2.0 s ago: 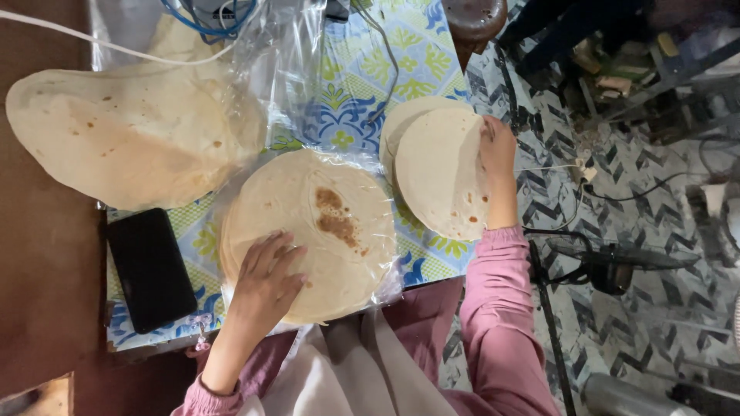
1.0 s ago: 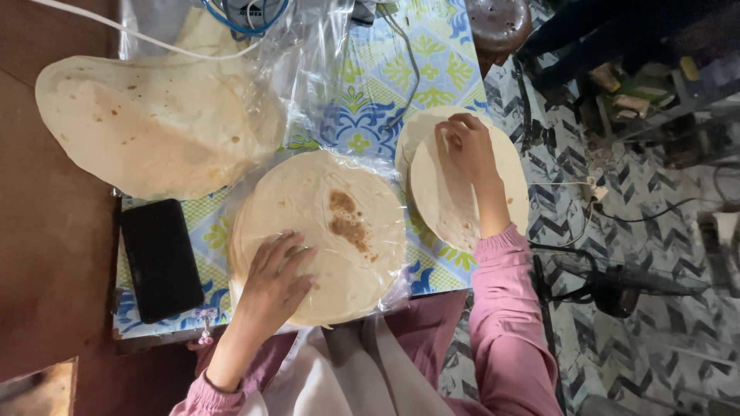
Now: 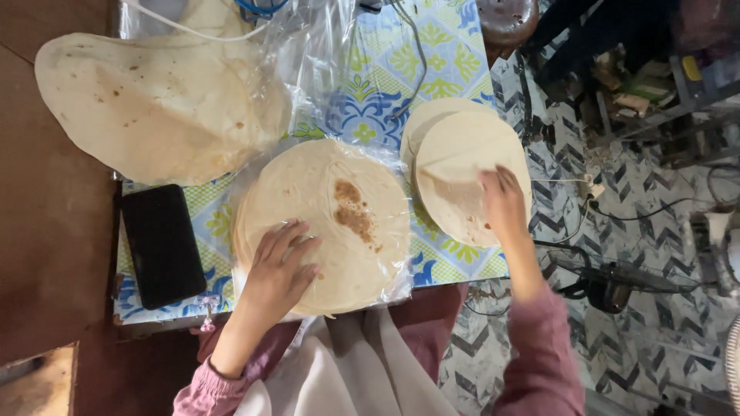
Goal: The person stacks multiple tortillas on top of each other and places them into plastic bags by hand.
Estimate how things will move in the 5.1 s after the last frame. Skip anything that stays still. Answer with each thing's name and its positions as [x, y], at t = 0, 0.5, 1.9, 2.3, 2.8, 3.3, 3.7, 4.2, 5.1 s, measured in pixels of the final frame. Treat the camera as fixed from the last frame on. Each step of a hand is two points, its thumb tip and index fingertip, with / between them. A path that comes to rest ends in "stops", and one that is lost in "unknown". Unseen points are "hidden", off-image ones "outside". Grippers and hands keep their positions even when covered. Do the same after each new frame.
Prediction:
brown-spotted tortilla: [472, 180] [501, 217] [324, 208] [325, 210] [320, 214] [323, 225] stops
clear plastic sheet: hidden hidden hidden hidden hidden hidden hidden [300, 64] [355, 208]
left hand: [316, 272]/[317, 240] [455, 261]/[461, 200] [263, 188]/[252, 178] [257, 223]/[242, 222] [259, 245]/[231, 213] [318, 224]/[276, 179] [268, 140]/[276, 109] [304, 78]/[297, 90] [300, 226]/[290, 208]
right hand: [489, 185]/[484, 174] [535, 241]/[533, 236] [387, 185]/[399, 158] [390, 216]/[401, 175] [388, 229]/[409, 185] [336, 226]/[362, 180] [337, 224]/[362, 178] [339, 219]/[366, 176] [405, 180]/[403, 179]

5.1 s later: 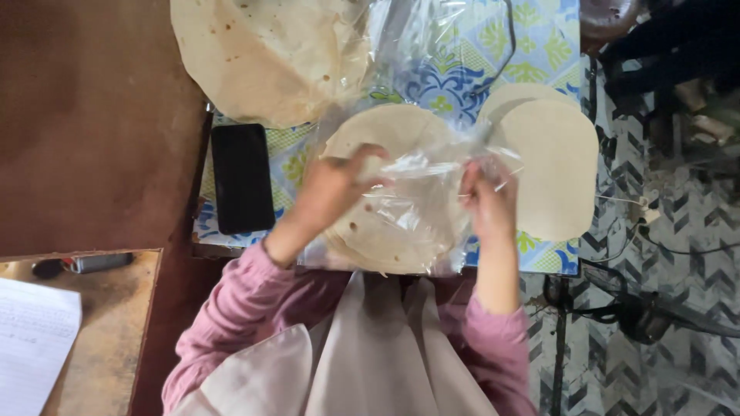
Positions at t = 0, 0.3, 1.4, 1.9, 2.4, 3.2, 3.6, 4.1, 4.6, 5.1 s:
plain pale tortilla: [543, 169] [543, 169] [543, 169] [543, 169] [543, 169] [543, 169] [543, 169] [543, 169] [553, 179] outside
clear plastic sheet: [430, 179] [344, 142] [389, 196] [384, 193] [389, 185] [391, 198] stops
left hand: [380, 183]/[377, 163] [157, 195]/[162, 191] [302, 204]/[327, 194] [308, 192]/[306, 185] [314, 203]/[306, 205] [376, 203]/[362, 155] [332, 198]/[333, 167] stops
right hand: [480, 164]/[478, 163] [588, 60]/[583, 53] [461, 194]/[486, 155] [457, 215]/[487, 173] [456, 238]/[469, 202] [413, 204]/[426, 169] [486, 188]/[516, 164] [488, 195]/[505, 171] [560, 198]/[561, 194] outside

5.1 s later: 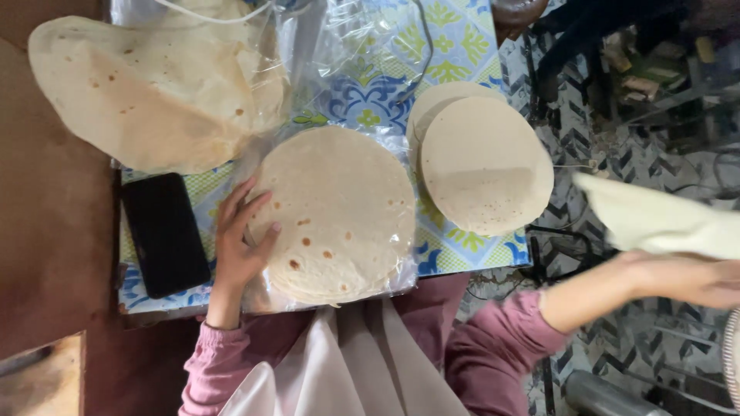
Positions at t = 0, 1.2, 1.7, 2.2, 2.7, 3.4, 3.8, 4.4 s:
plain pale tortilla: [668, 222] [332, 198] [329, 205] stops
clear plastic sheet: hidden hidden hidden hidden hidden [326, 202] [334, 257] [329, 205]
left hand: [276, 227]/[269, 197] [277, 190]/[262, 166] [275, 244]/[237, 200] [307, 232]/[296, 201] [304, 173]/[289, 156] [370, 223]/[375, 216] [263, 279]/[234, 234] [272, 162]/[256, 144]
right hand: [719, 245]/[717, 228] [398, 201]/[401, 179] [404, 229]/[414, 194] [386, 211]/[393, 182] [345, 237]/[364, 188] [353, 232]/[391, 181] [441, 233]/[432, 236] [401, 194]/[411, 165]

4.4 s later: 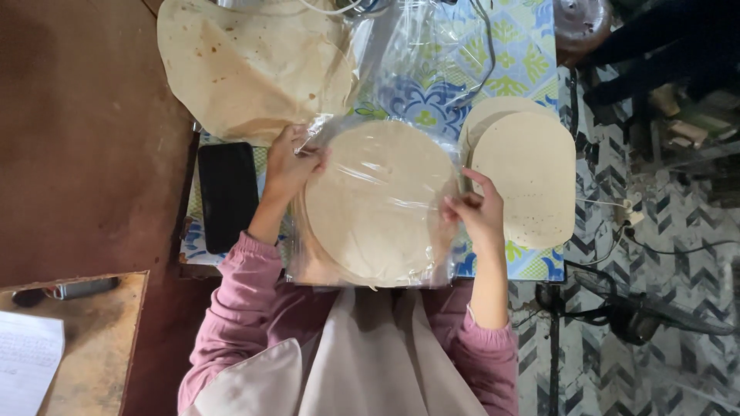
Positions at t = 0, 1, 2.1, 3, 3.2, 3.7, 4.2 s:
finely speckled tortilla: [524, 178] [524, 178] [524, 178] [524, 178] [531, 180] [535, 185] [630, 233]
left hand: [331, 150]/[318, 131] [301, 233]/[278, 196] [397, 256]/[386, 188] [396, 250]/[386, 189] [396, 251]/[387, 190] [398, 253]/[389, 190] [396, 253]/[383, 191]
right hand: [449, 199]/[462, 172] [447, 260]/[462, 216] [429, 199]/[449, 169] [483, 194]/[484, 190] [486, 192]/[488, 192] [535, 190]/[547, 180] [677, 261]/[698, 246]

